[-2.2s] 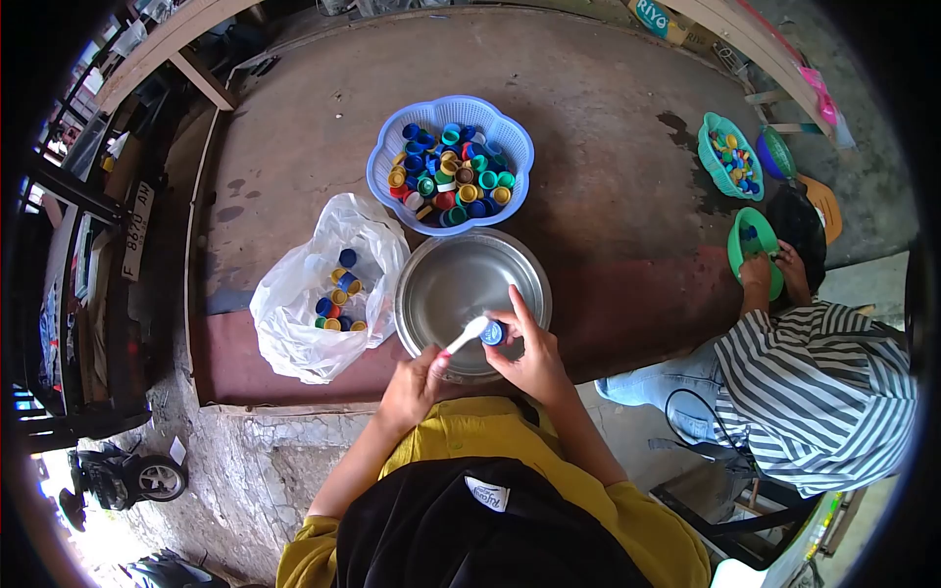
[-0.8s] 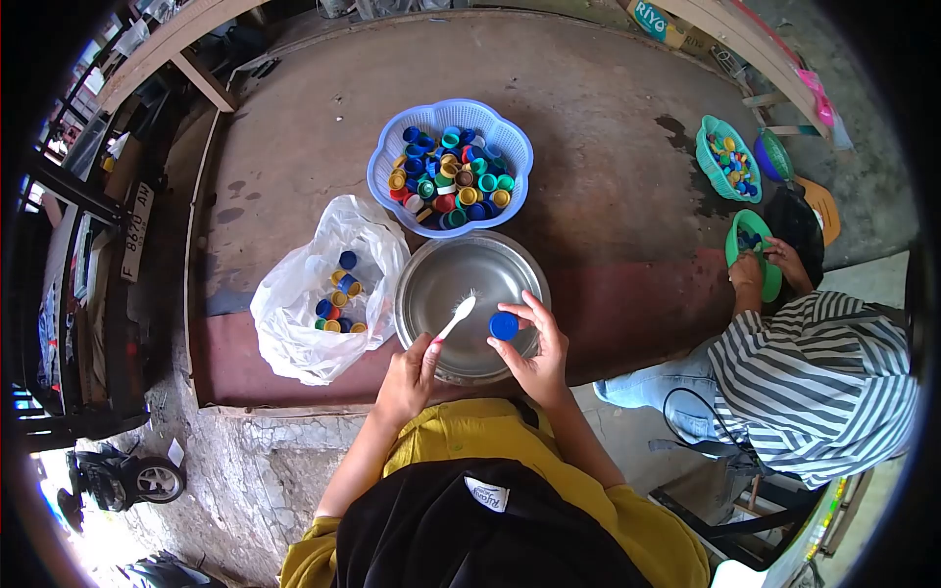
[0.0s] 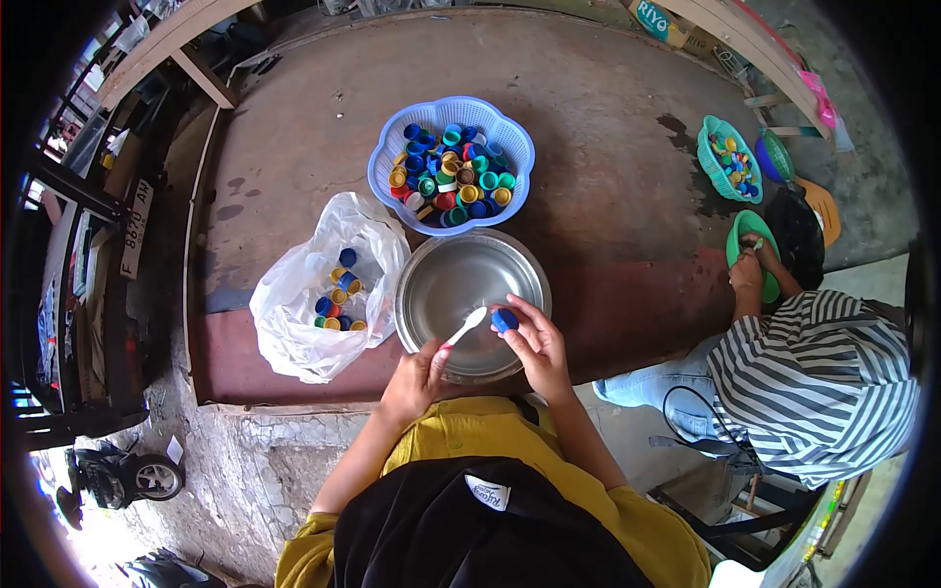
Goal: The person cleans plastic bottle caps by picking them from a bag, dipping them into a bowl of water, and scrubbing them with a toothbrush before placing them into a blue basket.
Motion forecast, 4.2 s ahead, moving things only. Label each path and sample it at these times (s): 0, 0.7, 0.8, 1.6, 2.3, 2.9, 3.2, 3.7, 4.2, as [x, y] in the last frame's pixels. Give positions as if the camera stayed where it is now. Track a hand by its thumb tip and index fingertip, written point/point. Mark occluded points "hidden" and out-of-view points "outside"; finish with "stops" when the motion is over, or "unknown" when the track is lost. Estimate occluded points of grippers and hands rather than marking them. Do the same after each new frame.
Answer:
white and pink toothbrush: [456, 337] [462, 329] [460, 331] [463, 330] [467, 329] [463, 330] [467, 337] [485, 352] [457, 328]
left hand: [446, 354]/[442, 357] [452, 346]/[449, 350] [451, 347]/[450, 350] [453, 347]/[454, 355] [460, 350]/[460, 356] [460, 353]/[457, 358] [462, 356]/[458, 359] [465, 361]/[463, 362] [448, 349]/[448, 357]
right hand: [506, 334]/[506, 297] [506, 333]/[512, 299] [511, 327]/[512, 297] [510, 326]/[508, 308] [515, 317]/[520, 310] [512, 319]/[521, 316] [506, 325]/[517, 320] [507, 321]/[515, 313] [507, 323]/[521, 321]

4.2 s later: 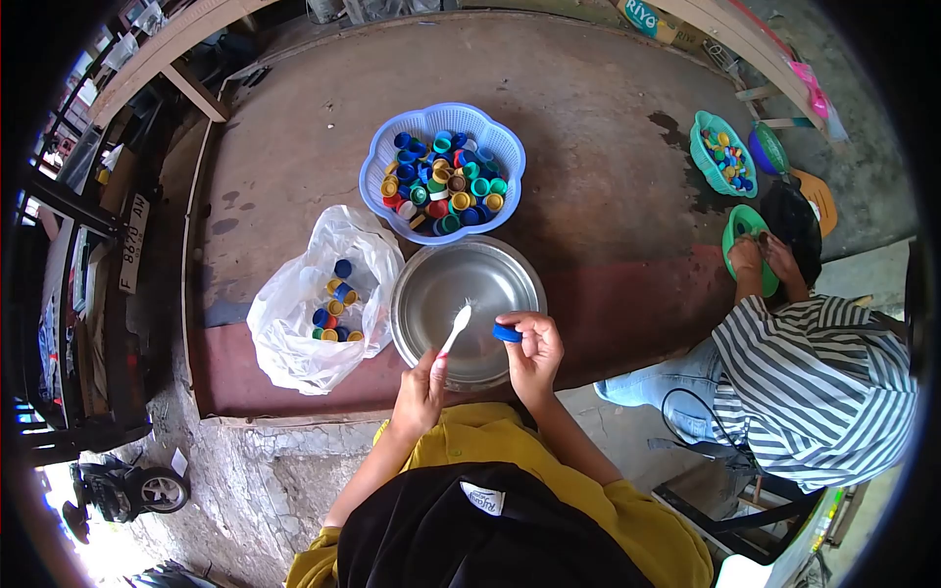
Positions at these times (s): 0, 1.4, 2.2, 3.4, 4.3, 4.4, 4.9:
white and pink toothbrush: [451, 338] [463, 345] [469, 347] [451, 339] [465, 344] [464, 340] [471, 347]
right hand: [501, 332]/[515, 330] [503, 321]/[517, 315] [499, 324]/[512, 322] [504, 323]/[514, 300] [521, 319]/[509, 301] [522, 320]/[507, 307] [525, 311]/[507, 331]

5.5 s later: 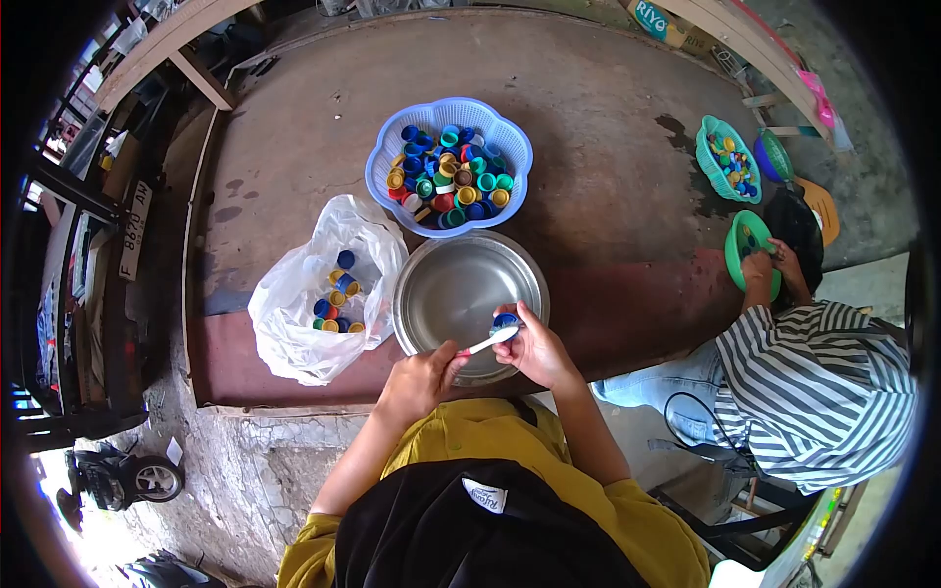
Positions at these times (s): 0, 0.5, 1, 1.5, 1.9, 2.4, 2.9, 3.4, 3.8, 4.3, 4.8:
white and pink toothbrush: [479, 345] [452, 325] [461, 333] [455, 326] [458, 335] [474, 343] [474, 347] [465, 364] [309, 354] [215, 387] [222, 362]
blue bottle cap: [506, 323] [510, 329] [510, 330] [506, 335] [507, 321] [506, 330] [511, 325] [497, 345] [460, 268] hidden hidden
left hand: [461, 361]/[452, 355] [447, 349]/[436, 345] [452, 354]/[441, 350] [445, 345]/[434, 344] [445, 352]/[437, 351] [446, 347]/[436, 347] [446, 350]/[438, 350] [440, 373]/[432, 370] [304, 373]/[315, 378] [219, 406]/[234, 411] [223, 380]/[237, 393]
right hand: [521, 306]/[500, 317] [524, 324]/[500, 328] [522, 312]/[502, 327] [516, 309]/[494, 333] [527, 305]/[503, 305] [523, 313]/[501, 330] [528, 309]/[502, 327] [505, 321]/[486, 352] [466, 260]/[461, 267] [340, 301]/[339, 294] [378, 299]/[379, 292]

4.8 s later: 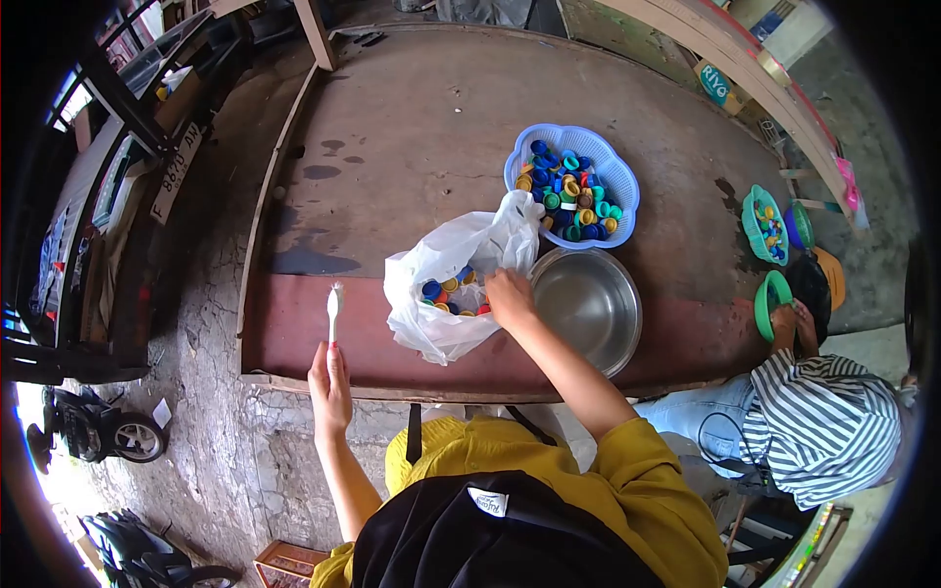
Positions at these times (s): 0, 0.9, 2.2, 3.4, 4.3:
white and pink toothbrush: [332, 325] [486, 298] [503, 303] [464, 302] [506, 297]
orange bottle cap: hidden [571, 289] [589, 313] [638, 304] [639, 309]
left hand: [330, 346]/[343, 363] [500, 325]/[492, 334] [523, 328]/[516, 341] [484, 320]/[485, 326] [512, 320]/[516, 334]
right hand: [492, 293]/[494, 287] [578, 289]/[565, 275] [591, 319]/[589, 305] [630, 311]/[637, 291] [631, 318]/[636, 298]

